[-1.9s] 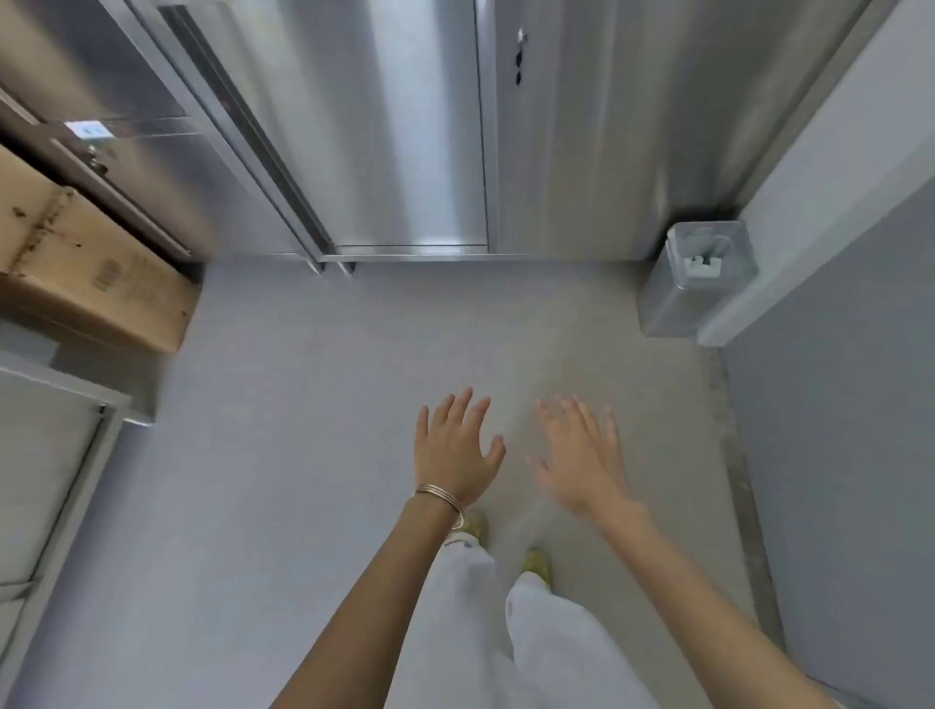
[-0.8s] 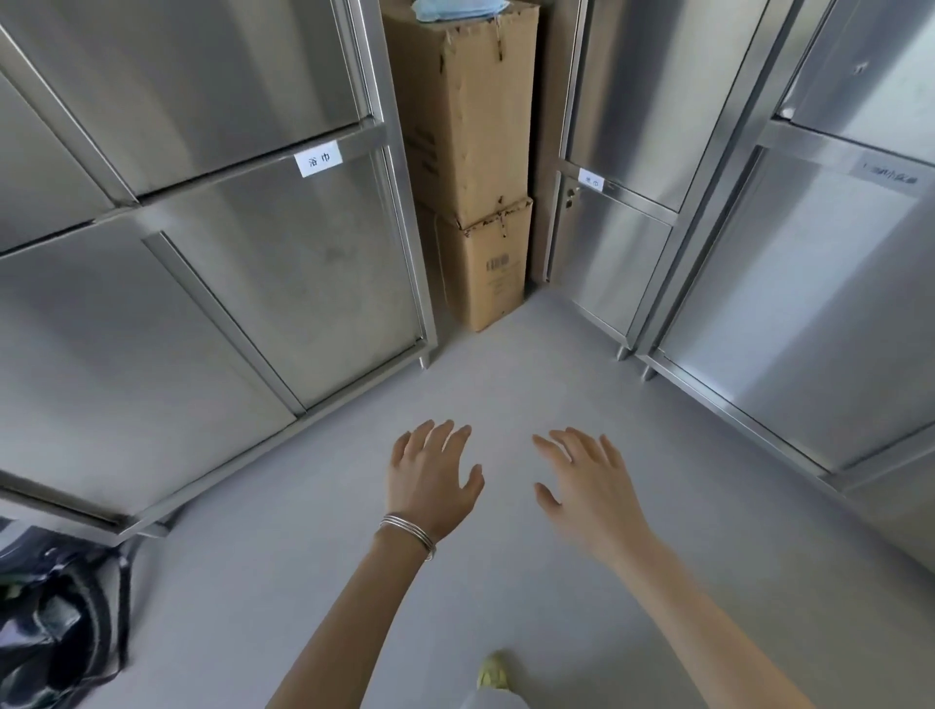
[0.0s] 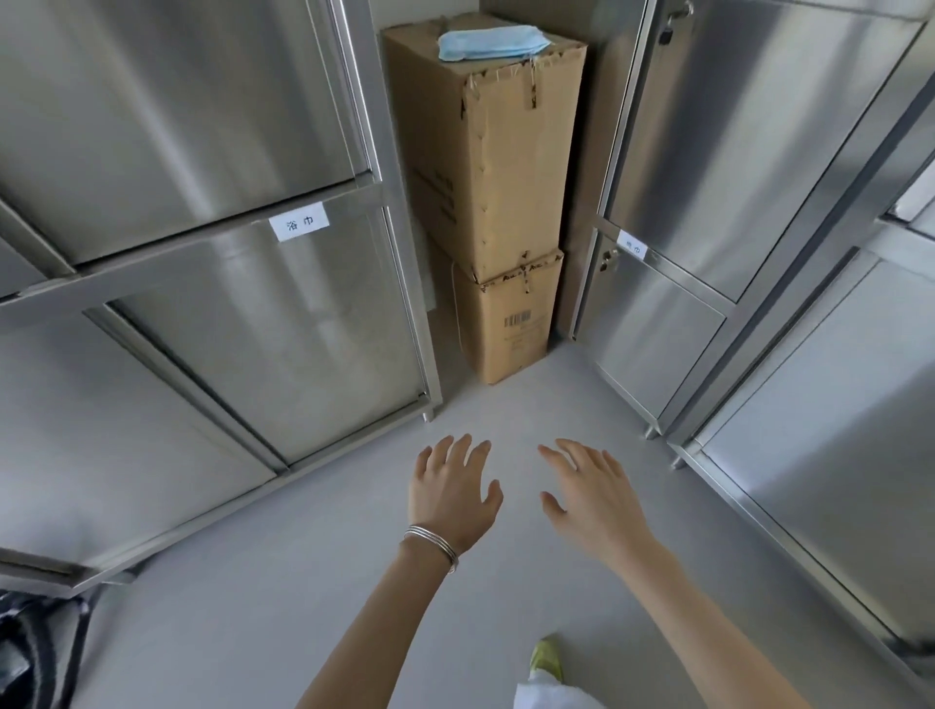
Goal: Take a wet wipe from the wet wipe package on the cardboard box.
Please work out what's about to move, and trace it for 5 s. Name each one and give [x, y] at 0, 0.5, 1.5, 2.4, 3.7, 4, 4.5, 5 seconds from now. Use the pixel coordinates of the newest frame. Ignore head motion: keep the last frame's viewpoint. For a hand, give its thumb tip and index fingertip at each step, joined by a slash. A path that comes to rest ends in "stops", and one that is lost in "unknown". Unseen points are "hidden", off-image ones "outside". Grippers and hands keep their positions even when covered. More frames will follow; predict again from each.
left hand: [496, 472]/[487, 431] [523, 355]/[511, 332] [524, 139]/[516, 125] [483, 45]/[472, 32] [484, 46]/[478, 49] [494, 48]/[476, 43] [471, 45]/[475, 44] [492, 44]/[477, 41]
right hand: [540, 485]/[539, 435] [570, 368]/[564, 339] [543, 146]/[542, 127] [508, 52]/[507, 39] [505, 27]/[502, 21] [497, 40]/[500, 41] [488, 46]/[484, 48] [486, 32]/[487, 35]

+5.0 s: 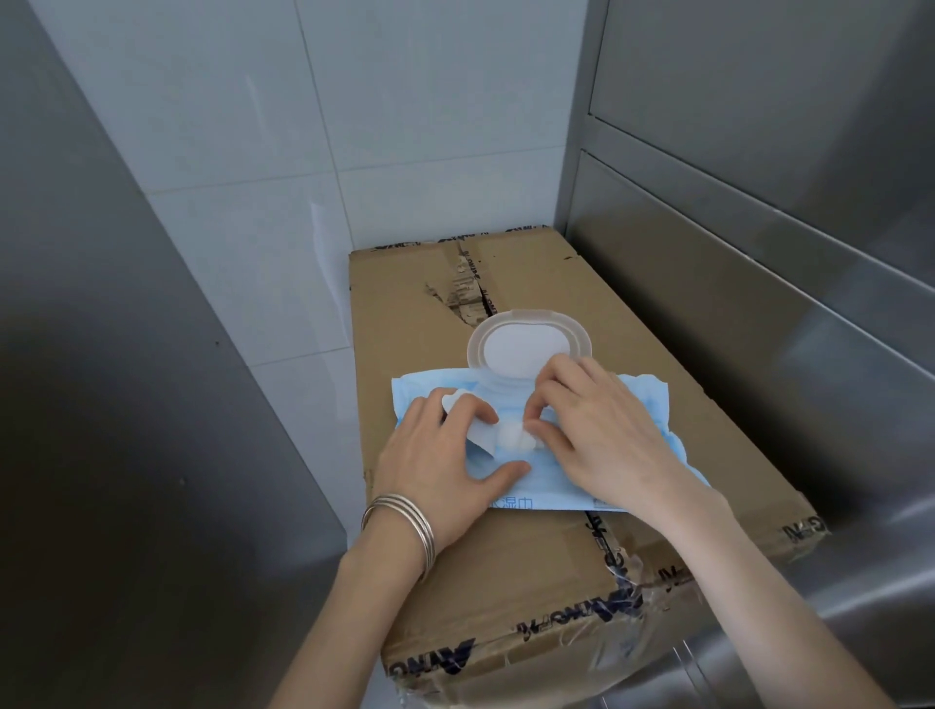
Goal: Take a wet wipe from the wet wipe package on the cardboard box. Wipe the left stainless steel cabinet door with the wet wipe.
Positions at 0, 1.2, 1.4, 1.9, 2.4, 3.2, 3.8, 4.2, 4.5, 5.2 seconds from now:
white wet wipe: [514, 434] [676, 401] [676, 410] [683, 413] [660, 444] outside hidden hidden hidden hidden
left hand: [530, 462]/[496, 420] [516, 446]/[555, 431] [511, 455]/[537, 432] [523, 469]/[537, 435] [602, 483]/[577, 393] outside unknown
right hand: [523, 411]/[525, 408] [747, 330]/[745, 331] [726, 343]/[729, 344] [747, 357]/[747, 360] [694, 390]/[693, 402] outside outside unknown

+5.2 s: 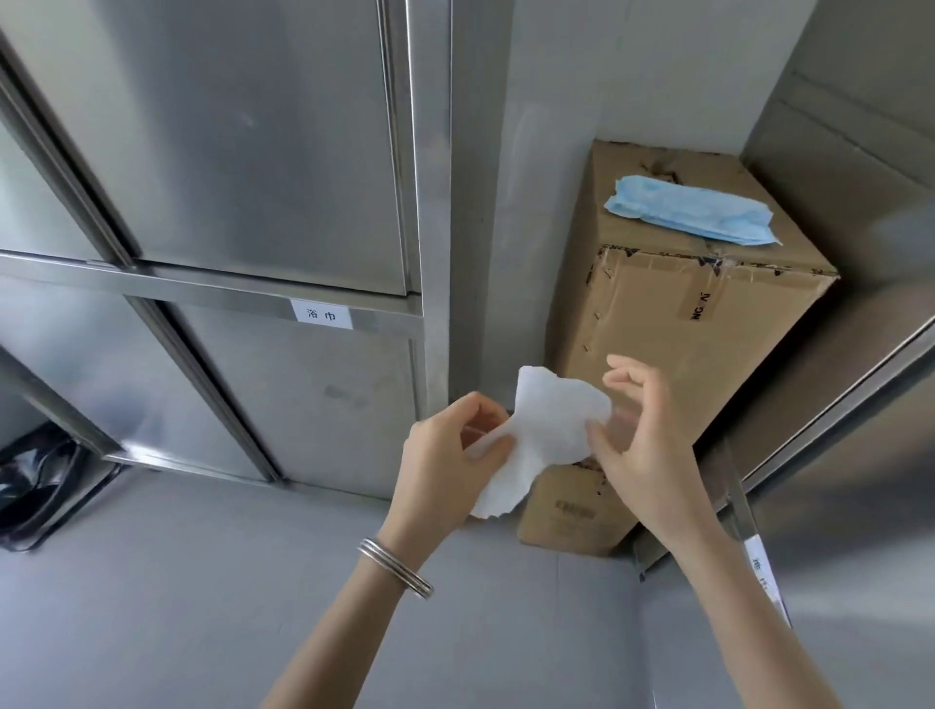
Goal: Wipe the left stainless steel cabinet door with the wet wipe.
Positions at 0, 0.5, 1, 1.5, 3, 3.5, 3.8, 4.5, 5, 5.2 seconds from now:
white wet wipe: [541, 430] [238, 501] outside outside outside outside outside outside outside outside
left hand: [507, 436]/[506, 435] [234, 460]/[209, 461] outside outside outside outside outside outside outside outside
right hand: [587, 419]/[598, 383] [259, 483]/[250, 461] outside outside outside outside outside outside outside outside

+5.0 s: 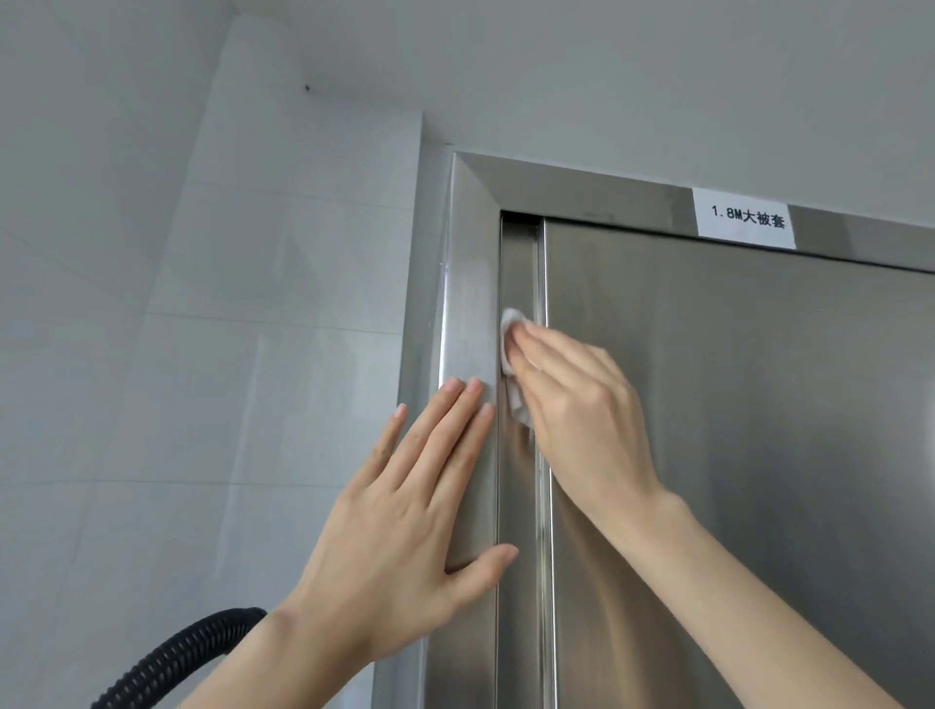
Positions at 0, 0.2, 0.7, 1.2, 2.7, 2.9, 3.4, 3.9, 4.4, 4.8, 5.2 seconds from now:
white wet wipe: [514, 363] [516, 278] [518, 262] [519, 404] outside outside outside outside outside outside outside
left hand: [506, 537]/[479, 408] [504, 540]/[477, 411] [499, 537]/[474, 416] [478, 577]/[472, 473] outside outside outside outside outside outside outside
right hand: [528, 378]/[515, 341] [526, 295]/[510, 278] [530, 254]/[512, 256] [541, 420]/[509, 399] outside outside outside outside outside outside outside

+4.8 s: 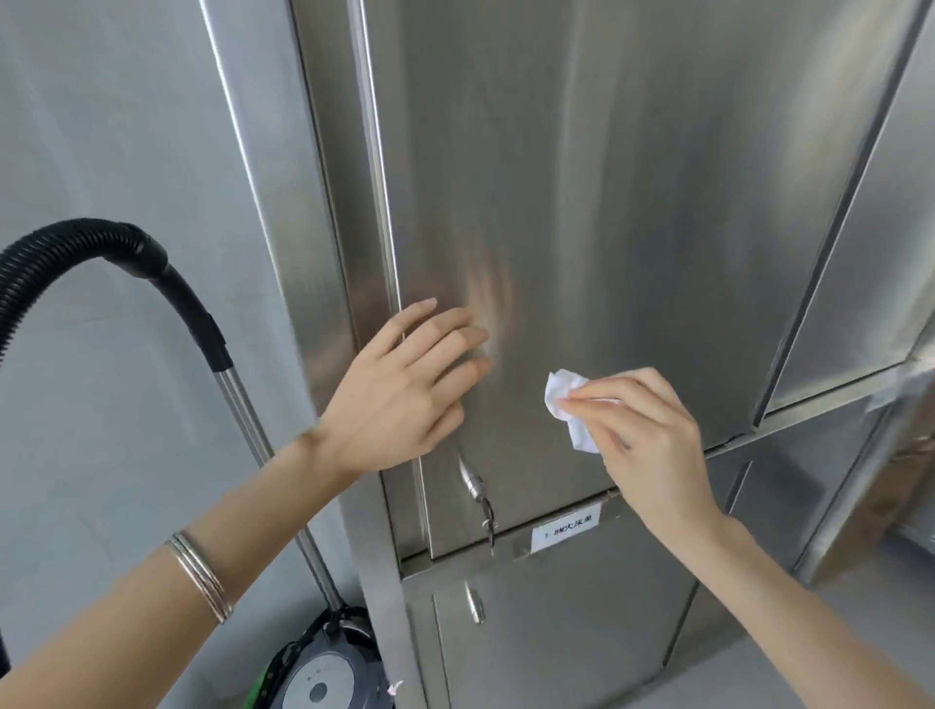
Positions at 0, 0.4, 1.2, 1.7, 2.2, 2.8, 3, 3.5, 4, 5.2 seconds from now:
white wet wipe: [573, 406] [829, 306] outside outside outside outside outside outside [904, 24] [792, 333]
left hand: [447, 375]/[472, 353] [684, 305]/[698, 278] [832, 155]/[864, 94] outside outside outside outside [895, 14]/outside [823, 168]/[847, 97] [767, 304]/[784, 255]
right hand: [602, 408]/[568, 408] [856, 311]/[829, 305] outside outside outside outside outside outside [915, 15]/[904, 13] [790, 325]/[791, 325]

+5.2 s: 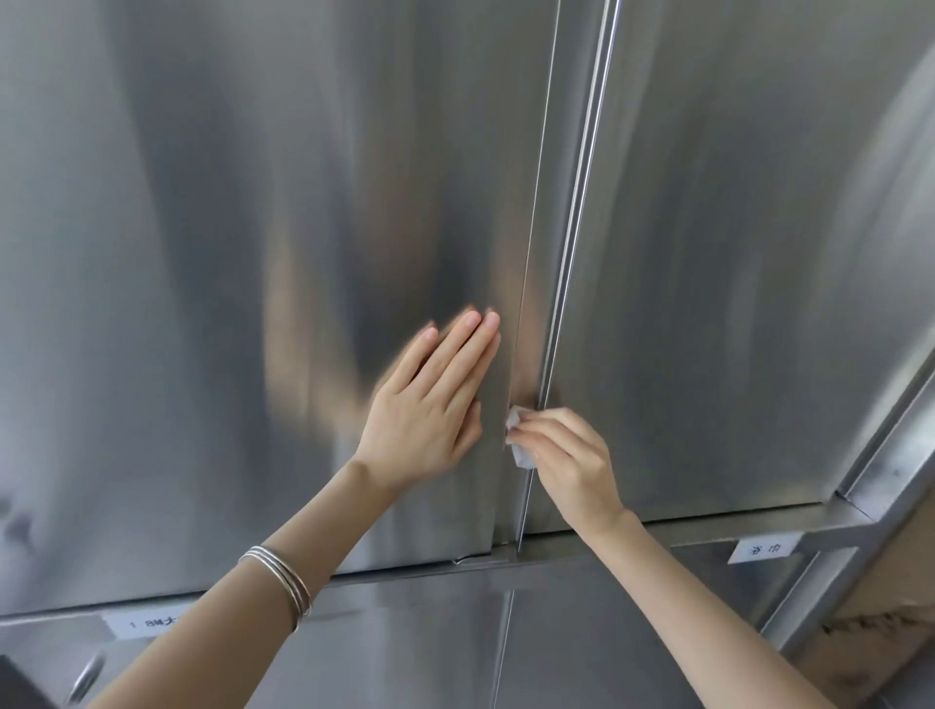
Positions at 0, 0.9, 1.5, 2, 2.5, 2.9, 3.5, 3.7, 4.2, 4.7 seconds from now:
white wet wipe: [520, 437] [507, 505] [502, 552] [673, 485] outside outside outside outside outside outside
stainless steel sliding cabinet door: [745, 249] [745, 249] [745, 249] [745, 249] [745, 249] [745, 249] [745, 249] [845, 112] [759, 134] [752, 78]
left hand: [463, 389]/[485, 323] [420, 560]/[460, 498] [418, 570]/[456, 518] [544, 501]/[588, 466] [789, 391]/[835, 350] [916, 308]/outside [904, 277]/outside [905, 276]/outside [830, 272]/[898, 146] outside
right hand: [524, 425]/[519, 425] [515, 498]/[507, 499] [509, 550]/[499, 554] [691, 474]/[675, 473] outside outside outside outside outside outside

